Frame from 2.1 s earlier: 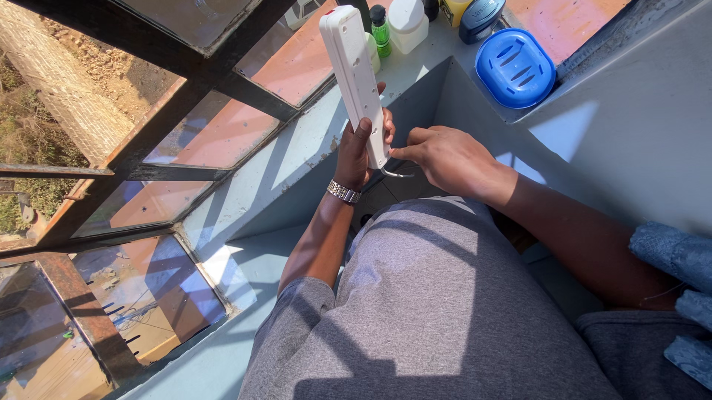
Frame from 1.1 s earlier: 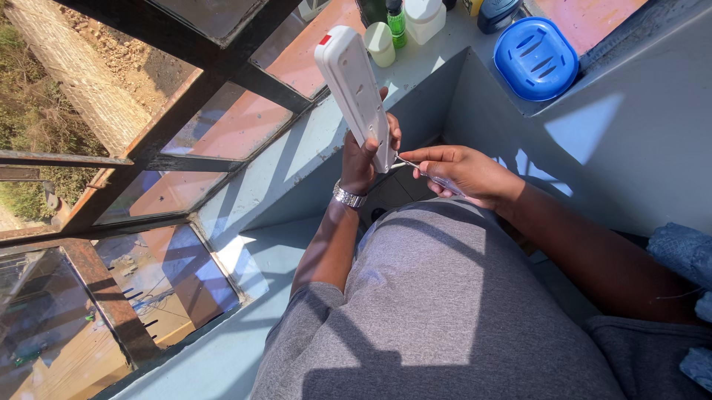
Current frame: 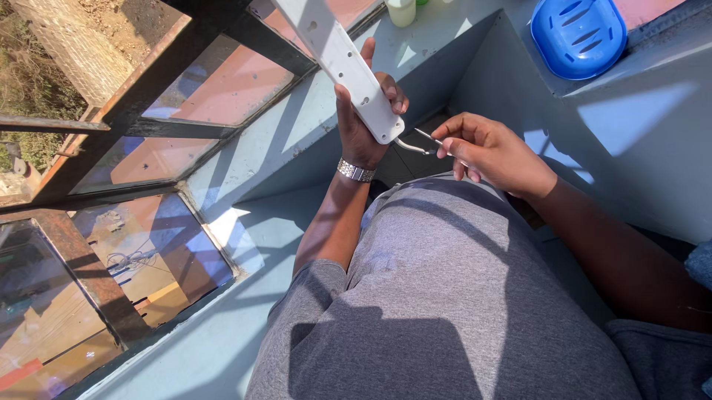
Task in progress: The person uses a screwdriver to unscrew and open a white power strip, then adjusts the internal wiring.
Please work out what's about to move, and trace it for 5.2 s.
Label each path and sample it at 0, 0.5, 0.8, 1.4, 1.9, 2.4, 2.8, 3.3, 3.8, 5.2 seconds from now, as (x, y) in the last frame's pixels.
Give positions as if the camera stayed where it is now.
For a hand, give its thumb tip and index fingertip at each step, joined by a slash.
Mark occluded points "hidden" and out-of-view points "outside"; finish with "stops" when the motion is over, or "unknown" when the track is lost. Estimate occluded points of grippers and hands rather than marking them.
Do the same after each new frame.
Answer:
white power strip body: (334, 64) (338, 64) (356, 69) (380, 64) (358, 65) (365, 65) (363, 63) (344, 65) (359, 69) (376, 77)
white power strip back cover: (342, 60) (344, 61) (369, 68) (392, 63) (368, 62) (377, 64) (373, 60) (348, 62) (370, 70) (388, 77)
clear-handled screwdriver: (445, 147) (437, 144) (436, 141) (436, 143) (437, 145) (440, 140) (435, 148) (429, 158) (439, 158) (432, 152)
left hand: (335, 89)/(372, 42) (354, 98)/(379, 48) (382, 108)/(399, 59) (390, 85)/(404, 60) (370, 93)/(393, 51) (387, 103)/(398, 59) (377, 92)/(394, 56) (337, 89)/(380, 47) (388, 111)/(393, 54) (391, 102)/(403, 63)
right hand: (446, 147)/(439, 137) (441, 144)/(418, 127) (439, 143)/(420, 133) (437, 154)/(423, 133) (441, 144)/(420, 133) (431, 147)/(417, 129) (447, 148)/(422, 127) (436, 172)/(408, 139) (437, 153)/(414, 143) (427, 159)/(407, 142)

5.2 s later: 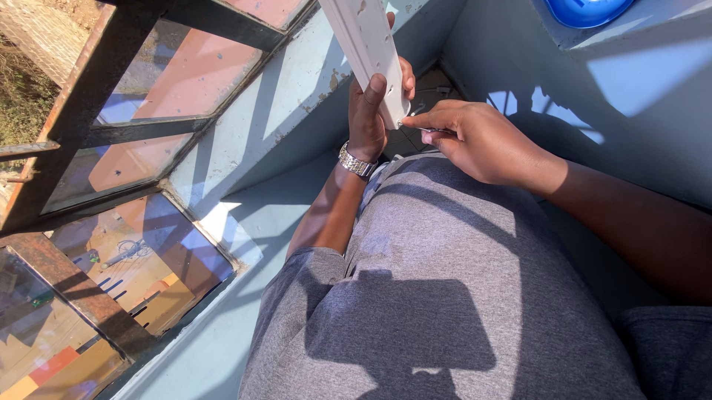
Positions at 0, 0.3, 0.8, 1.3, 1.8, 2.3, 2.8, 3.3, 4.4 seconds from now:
white power strip body: (358, 47) (360, 56) (327, 73) (316, 68) (300, 50) (332, 39) (334, 63) (342, 80) (346, 63)
white power strip back cover: (372, 44) (373, 53) (332, 70) (325, 62) (320, 48) (346, 34) (340, 58) (357, 72) (361, 56)
clear-handled screwdriver: (429, 130) (431, 138) (433, 151) (427, 136) (428, 129) (438, 131) (449, 133) (441, 145) (449, 146)
left hand: (378, 78)/(388, 24) (366, 67)/(383, 28) (302, 89)/(345, 29) (320, 93)/(345, 31) (363, 102)/(349, 7) (361, 72)/(370, 13) (316, 77)/(360, 5) (360, 121)/(380, 35) (379, 88)/(381, 37)
right hand: (424, 138)/(401, 121) (426, 144)/(401, 127) (440, 167)/(420, 141) (439, 141)/(412, 128) (431, 128)/(408, 122) (433, 123)/(402, 114) (455, 137)/(447, 128) (455, 149)/(438, 145) (457, 145)/(438, 149)

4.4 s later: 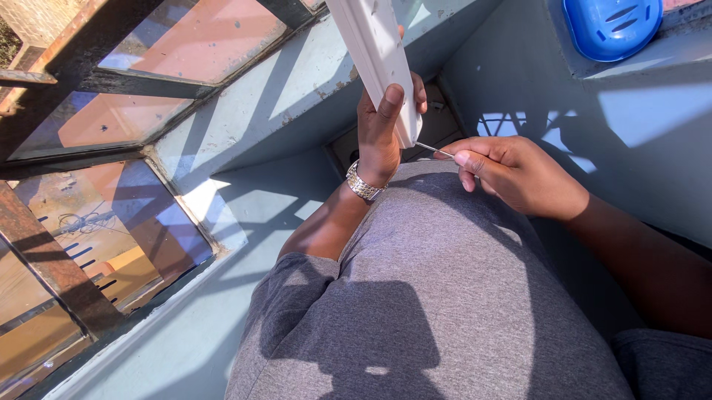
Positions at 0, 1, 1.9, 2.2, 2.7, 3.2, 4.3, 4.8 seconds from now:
white power strip body: (365, 56) (380, 52) (372, 50) (360, 44) (344, 49) (341, 48) (334, 38) (335, 39)
white power strip back cover: (380, 52) (395, 48) (406, 39) (387, 38) (349, 45) (349, 43) (340, 35) (345, 36)
clear-handled screwdriver: (449, 156) (443, 131) (478, 95) (463, 110) (457, 142) (434, 145) (419, 131) (421, 133)
left hand: (396, 86)/(400, 38) (397, 81)/(417, 33) (430, 111)/(439, 63) (389, 87)/(421, 50) (377, 85)/(382, 27) (401, 91)/(384, 28) (392, 84)/(376, 20) (401, 83)/(374, 25)
right hand: (459, 156)/(437, 158) (471, 127)/(470, 130) (437, 125)/(450, 83) (425, 124)/(438, 74) (464, 158)/(441, 115) (440, 143)/(417, 132) (435, 141)/(419, 126) (439, 135)/(414, 116)

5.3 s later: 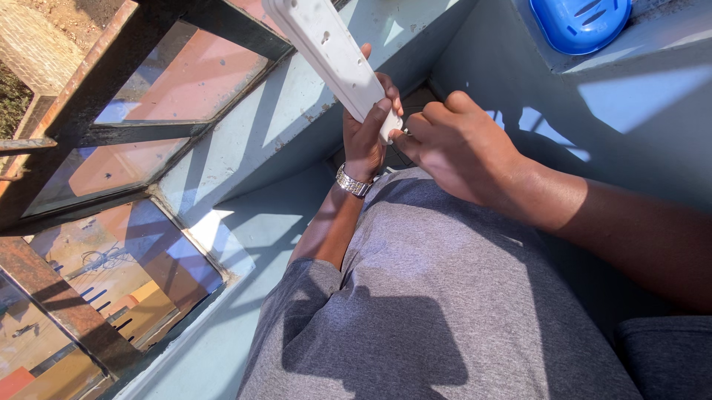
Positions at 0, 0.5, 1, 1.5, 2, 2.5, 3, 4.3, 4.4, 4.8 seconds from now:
white power strip body: (332, 64) (317, 67) (324, 73) (323, 66) (323, 69) (314, 67) (320, 74) (329, 66) stops
white power strip back cover: (342, 60) (322, 63) (334, 70) (332, 62) (328, 65) (319, 64) (329, 75) (335, 64) (332, 62) (339, 65)
clear-handled screwdriver: (411, 148) (413, 149) (412, 144) (417, 155) (421, 166) (433, 160) (432, 156) (422, 154) (428, 157) (437, 159)
left hand: (390, 100)/(363, 48) (367, 101)/(354, 39) (393, 104)/(361, 51) (380, 97)/(355, 49) (372, 100)/(360, 41) (374, 103)/(356, 41) (394, 111)/(363, 51) (385, 102)/(367, 44) (385, 102)/(365, 43) (400, 107)/(369, 49)
right hand: (420, 148)/(397, 134) (424, 156)/(398, 139) (420, 154)/(401, 140) (426, 151)/(408, 130) (435, 175)/(413, 165) (441, 165)/(413, 146) (438, 161)/(409, 142) stops

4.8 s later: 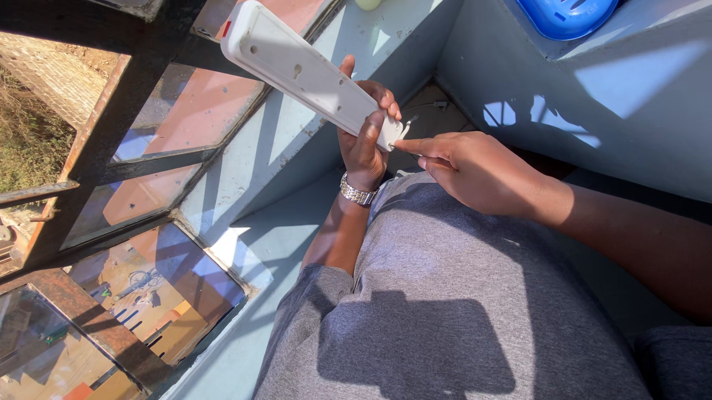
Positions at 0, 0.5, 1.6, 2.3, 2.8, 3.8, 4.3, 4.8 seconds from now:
white power strip body: (309, 80) (330, 73) (348, 77) (329, 90) (336, 81) (335, 91) (316, 91) (323, 92)
white power strip back cover: (317, 78) (339, 67) (358, 63) (335, 85) (339, 78) (343, 86) (320, 88) (333, 91)
clear-handled screwdriver: (425, 159) (432, 103) (444, 89) (452, 124) (454, 152) (442, 155) (436, 157) (431, 149)
left hand: (381, 112)/(346, 57) (332, 112)/(361, 56) (388, 115)/(385, 57) (353, 114)/(369, 64) (386, 103)/(376, 66) (393, 112)/(377, 78) (367, 113)/(355, 76) (391, 114)/(372, 76)
right hand: (427, 164)/(396, 142) (430, 121)/(422, 111) (417, 133)/(428, 80) (465, 128)/(437, 107) (457, 156)/(428, 139) (450, 175)/(429, 150) (444, 152)/(415, 142) (441, 153)/(415, 139)

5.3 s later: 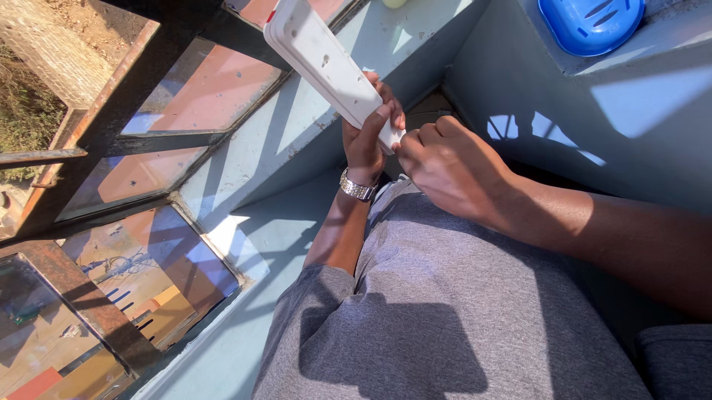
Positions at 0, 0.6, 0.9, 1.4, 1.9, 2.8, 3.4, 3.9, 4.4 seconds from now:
white power strip body: (328, 78) (317, 83) (327, 82) (336, 75) (340, 78) (345, 89) (314, 140) (309, 162) (297, 165)
white power strip back cover: (338, 73) (324, 80) (336, 79) (346, 71) (349, 69) (360, 63) (347, 92) (335, 95) (336, 89)
clear-handled screwdriver: (420, 157) (420, 157) (418, 152) (426, 137) (435, 120) (458, 96) (430, 87) (395, 70) (393, 61)
left hand: (386, 109)/(375, 75) (375, 110)/(362, 75) (387, 109)/(373, 72) (387, 102)/(376, 73) (384, 104)/(379, 55) (402, 124)/(395, 88) (360, 168)/(340, 116) (338, 166)/(324, 140) (321, 163)/(324, 154)
right hand: (417, 166)/(408, 154) (426, 156)/(400, 144) (424, 158)/(401, 142) (431, 165)/(434, 153) (408, 153)/(418, 114) (432, 134)/(435, 85) (415, 118)/(414, 77) (390, 97)/(381, 60) (391, 92)/(385, 57)

